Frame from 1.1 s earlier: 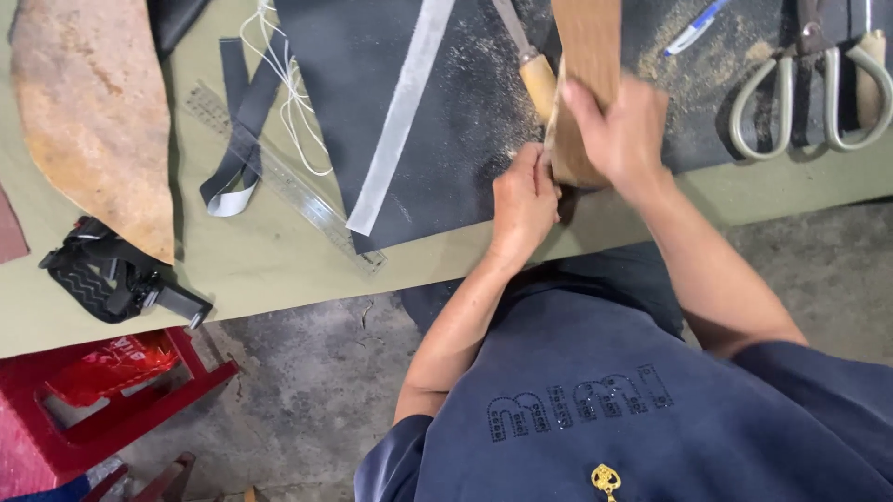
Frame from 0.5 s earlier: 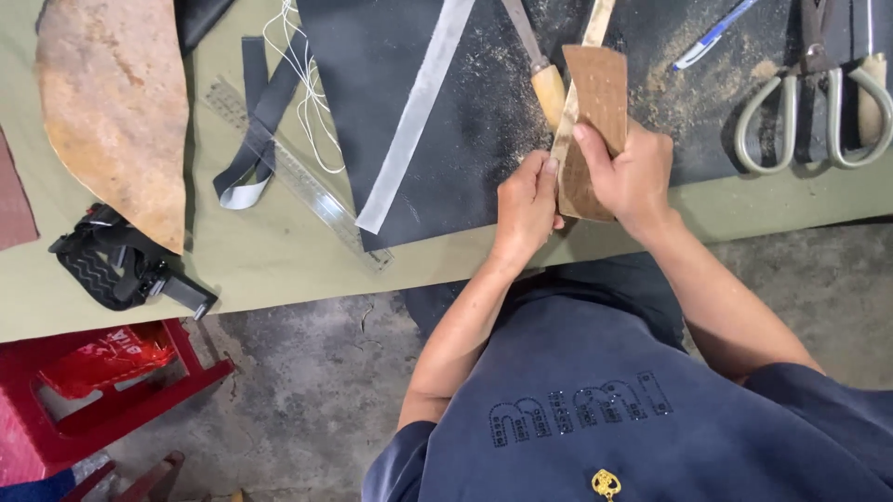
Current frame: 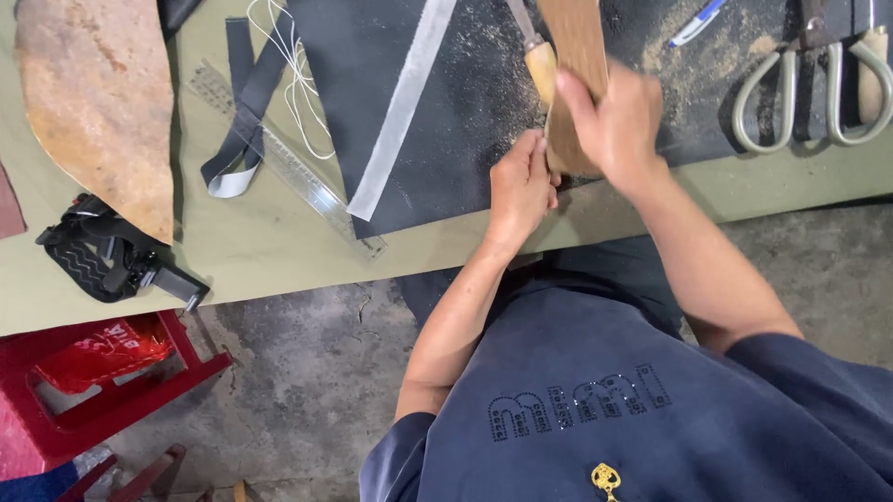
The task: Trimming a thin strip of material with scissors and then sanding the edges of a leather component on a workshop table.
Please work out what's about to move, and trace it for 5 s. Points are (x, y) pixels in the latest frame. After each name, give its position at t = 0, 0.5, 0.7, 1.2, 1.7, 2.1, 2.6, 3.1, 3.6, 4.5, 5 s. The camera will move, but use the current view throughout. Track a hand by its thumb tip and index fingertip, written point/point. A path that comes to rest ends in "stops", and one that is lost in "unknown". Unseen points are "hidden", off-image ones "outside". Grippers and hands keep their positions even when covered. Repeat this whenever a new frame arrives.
brown sandpaper sheet: (576, 72) (592, 54) (588, 87) (589, 64) (579, 112) (602, 36) (559, 62) (591, 67) (586, 71) (641, 37) (605, 66)
thin pale strip: (553, 105) (556, 101) (562, 95) (560, 87) (576, 60) (574, 83) (551, 87) (554, 94) (555, 116) (583, 70) (570, 83)
left hand: (540, 143)/(557, 150) (544, 144)/(557, 158) (544, 145)/(558, 153) (545, 147)/(554, 160) (542, 145)/(555, 155) (549, 163)/(562, 177) (532, 156)/(544, 180) (531, 155)/(547, 180) (537, 158)/(547, 183) (538, 157)/(551, 186) (532, 162)/(528, 184)
right hand: (560, 73)/(587, 100) (570, 51)/(598, 87) (575, 92)/(608, 124) (573, 48)/(601, 83) (566, 108)/(593, 136) (586, 27)/(615, 55) (541, 56)/(561, 74) (564, 65)/(600, 95) (560, 73)/(591, 91) (623, 11)/(648, 49) (584, 72)/(590, 81)

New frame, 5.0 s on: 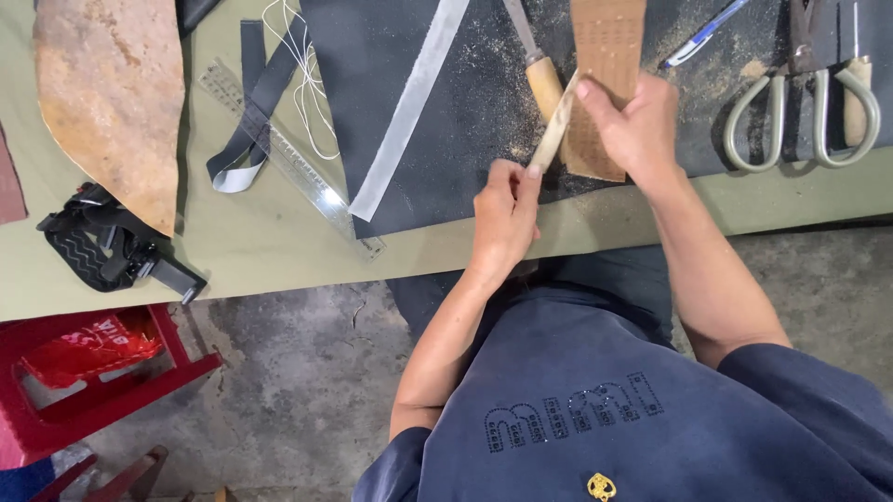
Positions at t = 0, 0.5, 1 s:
brown sandpaper sheet: (604, 81) (602, 53) (659, 76)
thin pale strip: (571, 95) (579, 111) (598, 100)
left hand: (532, 169)/(527, 190) (537, 164)/(543, 191) (508, 186)/(520, 183)
right hand: (584, 86)/(589, 95) (593, 33)/(605, 51) (629, 68)/(628, 56)

